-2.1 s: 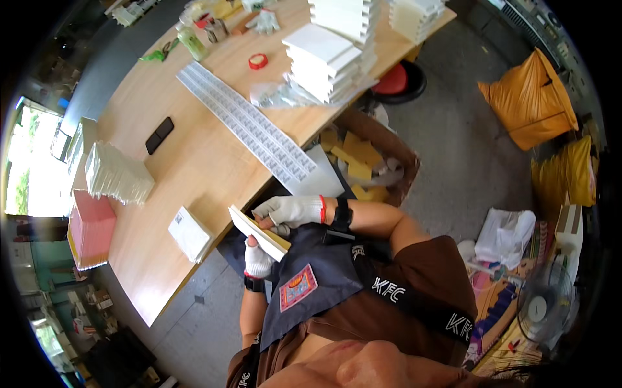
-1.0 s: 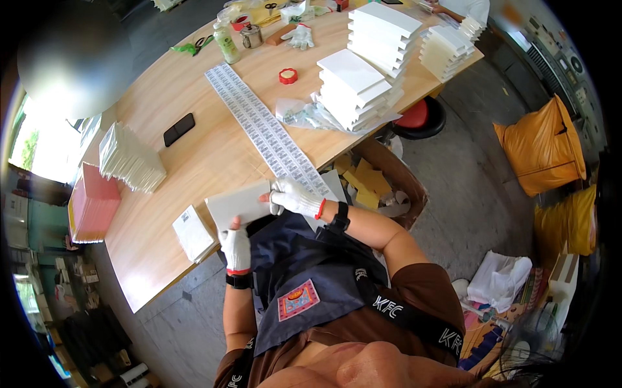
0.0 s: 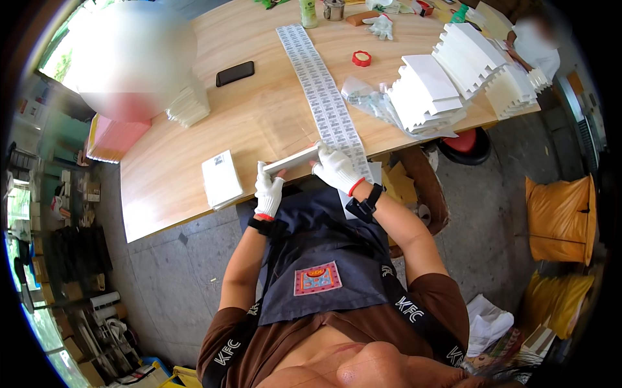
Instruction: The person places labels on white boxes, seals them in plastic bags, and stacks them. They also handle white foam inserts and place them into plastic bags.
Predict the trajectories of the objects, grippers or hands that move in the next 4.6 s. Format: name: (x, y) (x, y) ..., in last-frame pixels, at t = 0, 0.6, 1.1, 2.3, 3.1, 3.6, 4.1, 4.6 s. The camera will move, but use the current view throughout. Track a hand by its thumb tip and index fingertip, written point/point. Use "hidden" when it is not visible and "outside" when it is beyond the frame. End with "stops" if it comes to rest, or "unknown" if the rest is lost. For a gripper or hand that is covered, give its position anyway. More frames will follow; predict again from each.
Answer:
white card stack: (292, 161) (295, 156) (317, 154) (324, 174) (319, 160) (310, 172) (294, 158) (285, 145)
clear plastic bag: hidden hidden hidden (288, 124) (290, 129) (301, 161) (291, 155) (290, 152)
left hand: (277, 174)/(269, 164) (279, 164)/(272, 153) (287, 156)/(282, 147) (291, 160)/(292, 152) (285, 164)/(291, 153) (301, 175)/(300, 167) (310, 195)/(314, 191) (306, 196)/(311, 194)
right hand: (314, 162)/(319, 145) (327, 159)/(327, 152) (340, 155)/(332, 151) (348, 171)/(344, 168) (339, 170)/(334, 166) (329, 183)/(325, 179) (324, 178)/(316, 173) (317, 176)/(306, 174)

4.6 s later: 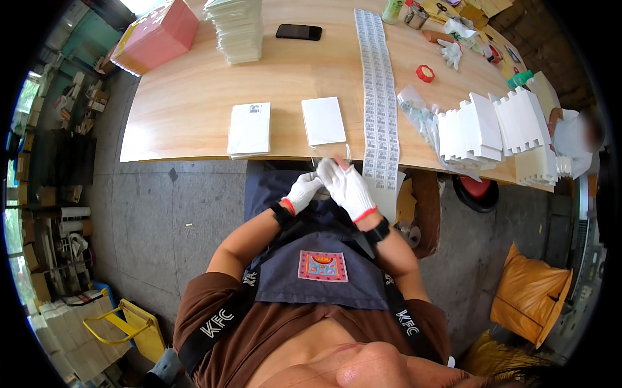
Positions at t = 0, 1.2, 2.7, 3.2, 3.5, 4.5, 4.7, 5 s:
white card stack: (324, 121) (320, 123) (316, 135) (314, 138) (314, 138) (317, 158) stops
clear plastic bag: (326, 130) (321, 135) (316, 135) (314, 138) (314, 138) (317, 158) stops
small barcode label: hidden hidden hidden hidden (387, 174) (322, 142) (320, 141) (318, 138)
left hand: (324, 178)/(328, 178) (297, 171)/(299, 170) (334, 167)/(337, 137) (353, 184)/(345, 177) (373, 171)/(376, 168) (305, 179)/(306, 181) (305, 180)/(308, 182) (304, 171)/(307, 170)
right hand: (342, 163)/(332, 157) (435, 207)/(437, 210) (338, 141)/(345, 135) (398, 180)/(404, 170) (383, 182)/(389, 173) (324, 139)/(326, 136) (326, 137)/(329, 131) (340, 134)/(348, 134)

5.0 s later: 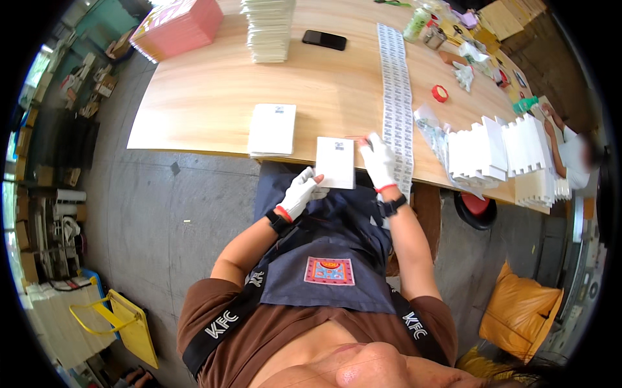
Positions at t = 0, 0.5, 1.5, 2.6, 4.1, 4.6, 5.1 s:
white card stack: (335, 163) (280, 121) (273, 126) stops
clear plastic bag: (335, 163) (280, 121) (273, 126) stops
white card stack: hidden hidden (494, 144) (354, 143) (363, 167) (367, 160) (368, 162)
clear plastic bag: hidden hidden hidden hidden (358, 115) (360, 123) (364, 138)
small barcode label: (339, 146) (286, 102) (280, 108) stops
left hand: (323, 177)/(325, 176) (264, 141)/(258, 127) (328, 186)/(336, 172) (333, 147)/(335, 140) (337, 143)/(344, 135) (343, 139)/(349, 134) (340, 151)/(348, 144)
right hand: (361, 145)/(367, 146) (299, 137)/(304, 146) (489, 162)/(495, 150) (367, 155)/(381, 127) (380, 178)/(376, 174) stops

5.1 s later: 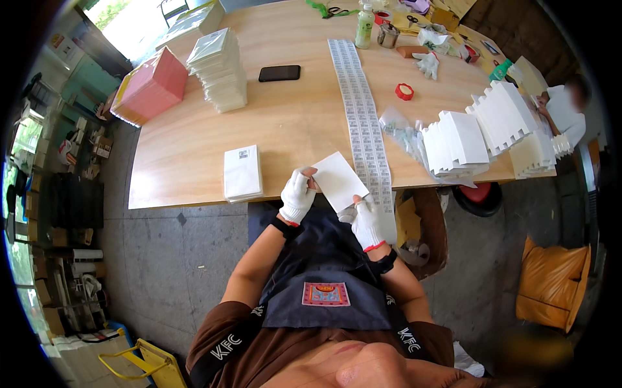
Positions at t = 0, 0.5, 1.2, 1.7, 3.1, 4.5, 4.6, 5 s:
white card stack: (340, 181) (327, 188) (318, 175) (310, 160) (308, 156) stops
clear plastic bag: (328, 160) (321, 177) (316, 171) (313, 167) stops
left hand: (309, 179)/(313, 170) (314, 189)/(318, 185) (315, 208)/(320, 201) (322, 214)/(324, 211) (307, 208)/(312, 212) (273, 228)/(285, 230) (269, 228)/(281, 232) (237, 248)/(242, 247)
right hand: (356, 197)/(353, 189) (344, 205)/(339, 201) (344, 200)/(334, 193) (338, 186)/(330, 178) (322, 180)/(311, 155) (320, 99)/(323, 82) (335, 100)/(334, 84) (382, 106)/(379, 98)

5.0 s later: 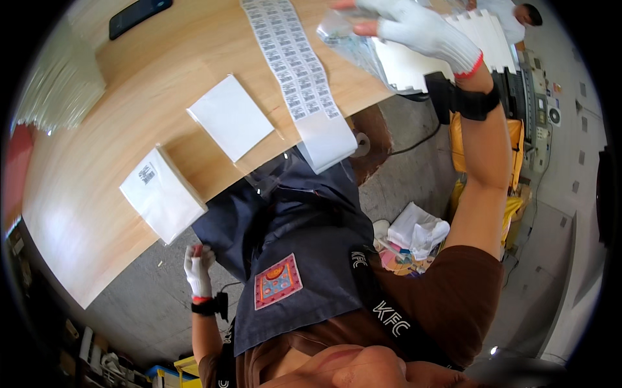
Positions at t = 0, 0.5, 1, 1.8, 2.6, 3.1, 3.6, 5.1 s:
black smartphone: (140, 14) (140, 14) (140, 14) (140, 14) (138, 12) (141, 56) stops
left hand: (198, 254)/(201, 247) (228, 271)/(225, 267) (220, 269)/(215, 261) (151, 308)/(147, 294) (188, 283)/(204, 266) (205, 267)/(218, 246) (210, 259)/(223, 237) (219, 248)/(230, 230)
right hand: (361, 27)/(345, 10) (506, 144)/(506, 149) (505, 219)/(504, 223) unknown

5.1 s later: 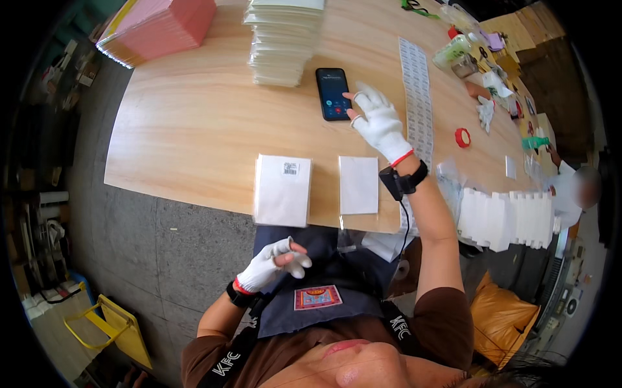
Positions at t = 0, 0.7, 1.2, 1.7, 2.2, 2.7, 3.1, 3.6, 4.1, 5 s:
white card stack: (359, 184) (359, 184) (359, 184) (359, 184) (341, 214) (340, 208) (345, 199) (345, 205) stops
clear plastic bag: (359, 198) (356, 194) (348, 193) (354, 204) (341, 216) (340, 209) (345, 199) (345, 205) stops
long strip of barcode labels: (419, 116) (419, 116) (419, 116) (419, 116) (419, 116) (419, 116) (419, 116) (401, 140) (401, 157) (406, 146)
left hand: (291, 254)/(302, 251) (328, 228)/(329, 230) (323, 231)/(324, 233) (326, 230)/(337, 226) (329, 231)/(323, 234) (318, 212)/(317, 216) (314, 205)/(323, 202) (362, 234)/(361, 222) (393, 234)/(394, 230) (393, 232)/(396, 229)
right hand: (349, 113)/(349, 98) (347, 245)/(351, 243) (350, 250)/(352, 245) (400, 269)/(403, 262) (355, 230)/(360, 231) (359, 216)/(365, 218) (330, 239)/(341, 215) (403, 233)/(410, 229) (408, 253)/(412, 251) (413, 252)/(420, 249)

